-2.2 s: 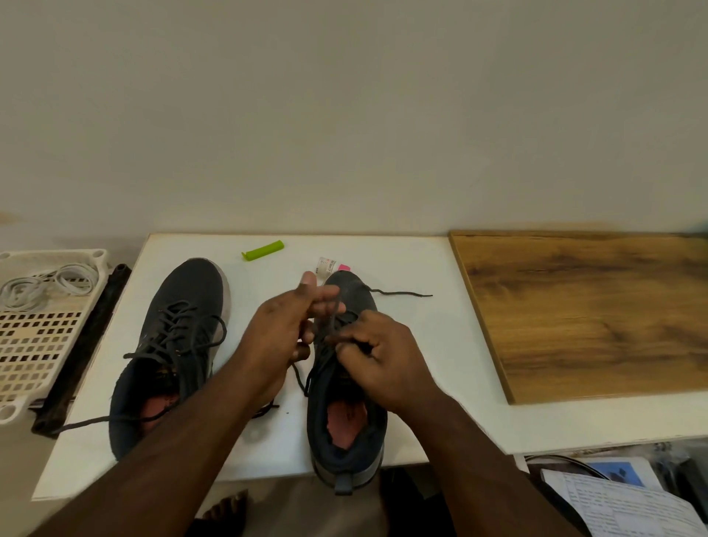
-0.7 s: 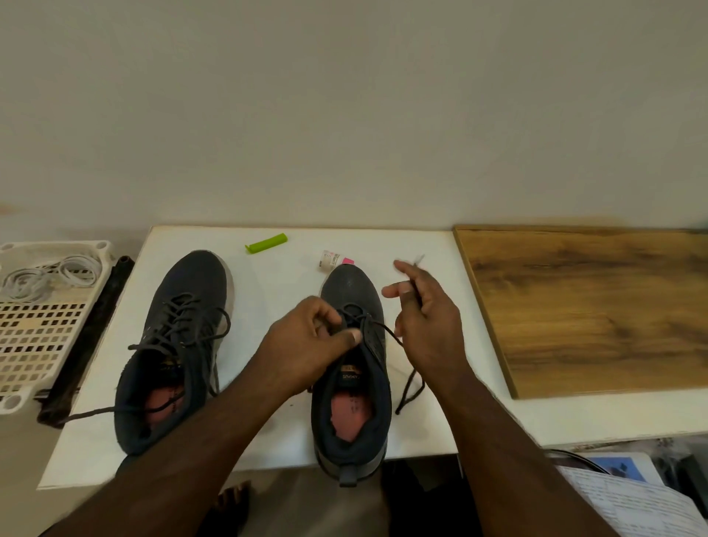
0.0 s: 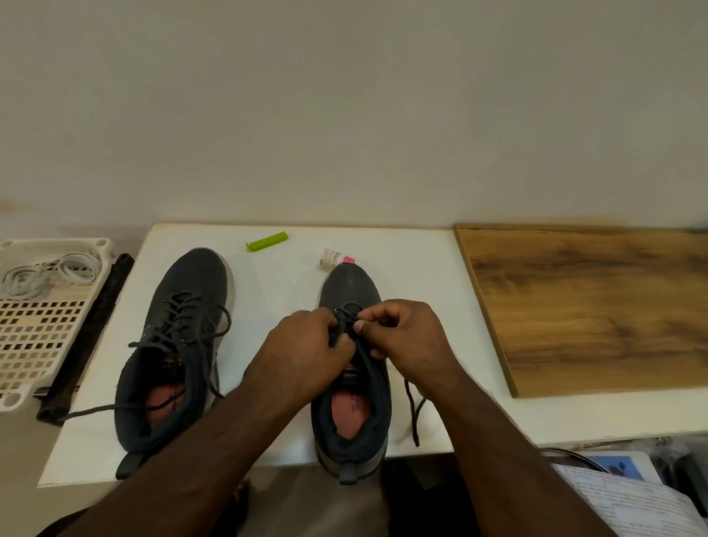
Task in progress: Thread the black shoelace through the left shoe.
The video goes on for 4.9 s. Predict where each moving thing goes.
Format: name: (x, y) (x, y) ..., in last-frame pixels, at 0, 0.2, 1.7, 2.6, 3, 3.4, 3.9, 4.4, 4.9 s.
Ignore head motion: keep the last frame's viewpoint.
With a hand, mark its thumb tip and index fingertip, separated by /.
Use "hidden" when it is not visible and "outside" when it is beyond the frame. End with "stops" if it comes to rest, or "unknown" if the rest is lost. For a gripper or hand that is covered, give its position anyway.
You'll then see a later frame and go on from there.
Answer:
dark grey sneaker: (351, 374) (350, 372) (349, 373) (357, 348) (357, 345) (355, 342) stops
black shoelace: (354, 321) (354, 318) (343, 317) (354, 322) (348, 322) (336, 319) (333, 322) (328, 325) (312, 328)
left hand: (349, 328)/(338, 326) (337, 325)/(336, 325) (326, 324)/(332, 327) (321, 318)/(330, 322) (309, 303)/(311, 298) (291, 269)/(306, 286) (307, 309)/(307, 319) (317, 325)/(317, 330) (277, 273)/(281, 287)
right hand: (363, 321)/(357, 316) (368, 321)/(360, 316) (348, 325)/(345, 321) (312, 382)/(323, 333) (312, 379)/(319, 344) (309, 370)/(325, 325) stops

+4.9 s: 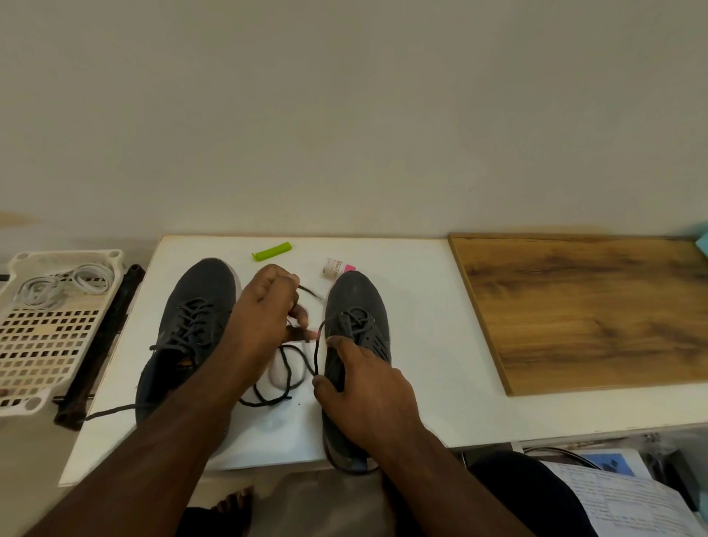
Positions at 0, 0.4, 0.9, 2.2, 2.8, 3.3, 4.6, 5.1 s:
dark grey sneaker: (357, 341) (360, 338) (359, 345) (359, 347) (359, 372) stops
black shoelace: (321, 330) (321, 340) (315, 331) (312, 328) (337, 306) (339, 301) (361, 321) (364, 320)
left hand: (288, 279)/(292, 292) (309, 346)/(302, 371) (294, 280)/(304, 271) (309, 271)/(313, 243) (324, 276)/(338, 269) (338, 292)/(332, 277) (353, 322)/(359, 323) (364, 332)/(368, 338)
right hand: (319, 370)/(329, 330) (316, 367)/(333, 332) (316, 368)/(336, 331) (312, 372)/(295, 362) (368, 316)/(362, 298) (372, 315)/(366, 295) (360, 351)/(373, 342) (385, 342)/(376, 339)

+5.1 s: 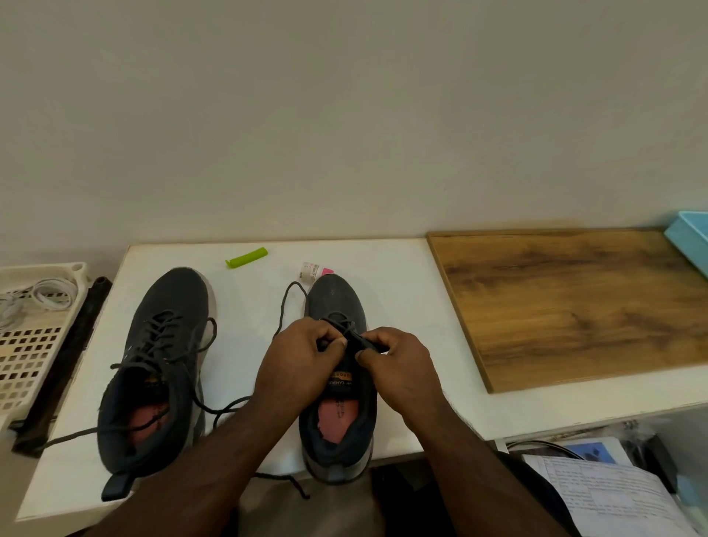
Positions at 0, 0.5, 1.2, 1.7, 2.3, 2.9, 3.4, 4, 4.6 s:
left hand: (340, 337)/(345, 344) (340, 336)/(347, 342) (342, 336)/(347, 343) (342, 336)/(346, 345) (338, 335)/(346, 342) (338, 333)/(348, 340) (342, 344)/(344, 329) (351, 364)/(357, 350) (348, 365)/(358, 350)
right hand: (362, 347)/(353, 344) (363, 349)/(353, 339) (362, 348)/(353, 337) (355, 343)/(349, 336) (366, 332)/(354, 345) (363, 332)/(351, 339) (375, 325)/(370, 328) (376, 308)/(374, 303) (363, 314)/(359, 316)

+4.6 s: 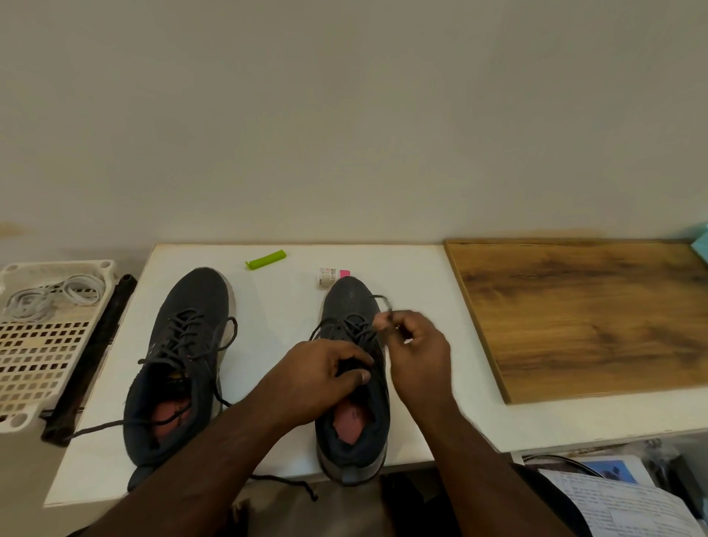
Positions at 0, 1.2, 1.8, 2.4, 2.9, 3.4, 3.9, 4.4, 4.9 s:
black shoelace: (362, 329) (366, 327) (380, 326) (385, 317) (384, 358) (371, 327) (349, 323) stops
left hand: (366, 369)/(376, 355) (369, 362)/(376, 355) (359, 338)/(346, 317) (370, 342)/(379, 317) (365, 317)/(369, 307) (357, 342)/(364, 337) (346, 328)/(334, 320) (360, 362)/(342, 344) (327, 350)/(332, 351)
right hand: (381, 318)/(377, 321) (390, 315)/(385, 307) (396, 306)/(391, 300) (349, 361)/(343, 357) (391, 310)/(376, 301) (387, 325)/(376, 325) (359, 338)/(351, 319) (366, 340)/(358, 332) (354, 346)/(342, 337)

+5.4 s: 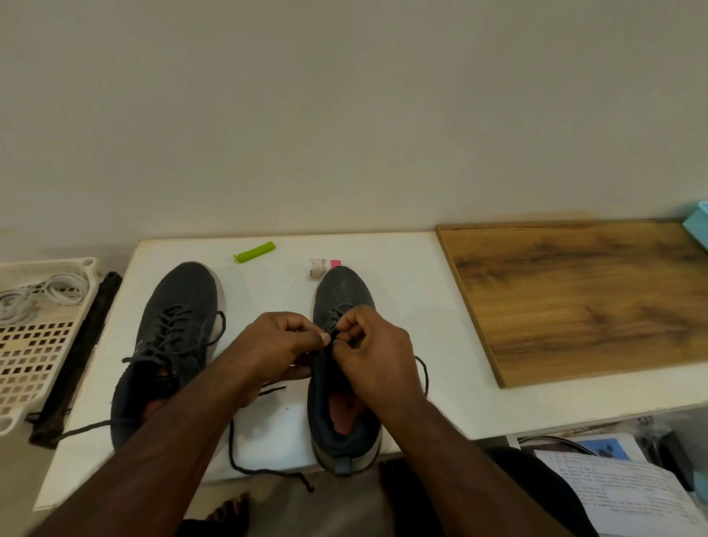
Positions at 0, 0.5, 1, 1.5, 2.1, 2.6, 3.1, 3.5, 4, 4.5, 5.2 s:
dark grey sneaker: (340, 373) (339, 373) (339, 372) (340, 366) (341, 350) (339, 351) (339, 350) (340, 349) (341, 348) (339, 348) (338, 368)
black shoelace: (337, 318) (339, 316) (338, 315) (334, 315) (321, 326) (318, 335) (315, 336) (310, 333) (308, 343) (308, 353) (302, 343)
left hand: (325, 336)/(326, 343) (317, 330)/(320, 341) (315, 339)/(326, 341) (320, 329)/(323, 335) (303, 314)/(312, 309) (310, 334)/(312, 337) (299, 315)/(303, 320) (263, 273)/(266, 286) (313, 327)/(308, 342) (314, 357)/(305, 356) (293, 282)/(299, 285)
right hand: (338, 338)/(335, 332) (337, 334)/(337, 331) (338, 334)/(334, 325) (344, 330)/(336, 316) (318, 365)/(313, 325) (317, 364)/(316, 330) (318, 364)/(318, 331) (317, 363)/(319, 330) (317, 364)/(318, 332) (316, 364)/(319, 324) (311, 335)/(311, 308)

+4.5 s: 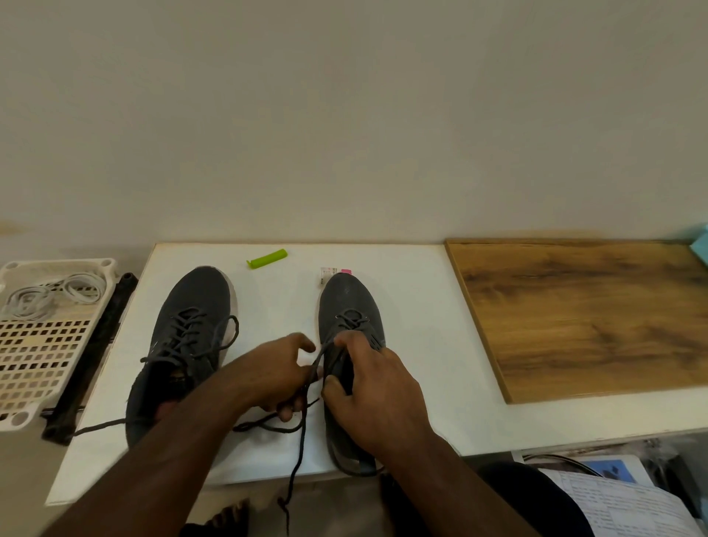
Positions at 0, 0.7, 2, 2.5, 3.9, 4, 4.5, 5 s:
dark grey sneaker: (352, 357) (352, 376) (352, 376) (359, 374) stops
black shoelace: (319, 360) (316, 350) (352, 322) stops
left hand: (324, 364)/(314, 364) (309, 290)/(315, 293) (354, 331)/(369, 324) (351, 339)/(353, 342) (361, 340)/(363, 345) (359, 341)/(362, 346) (351, 337)/(356, 344) (359, 341)/(363, 347)
right hand: (327, 372)/(331, 332) (325, 343)/(325, 316) (365, 331)/(378, 312) (367, 349)/(365, 350) (376, 347)/(370, 342) (375, 341)/(370, 340) (378, 349)/(367, 339) (386, 345)/(372, 342)

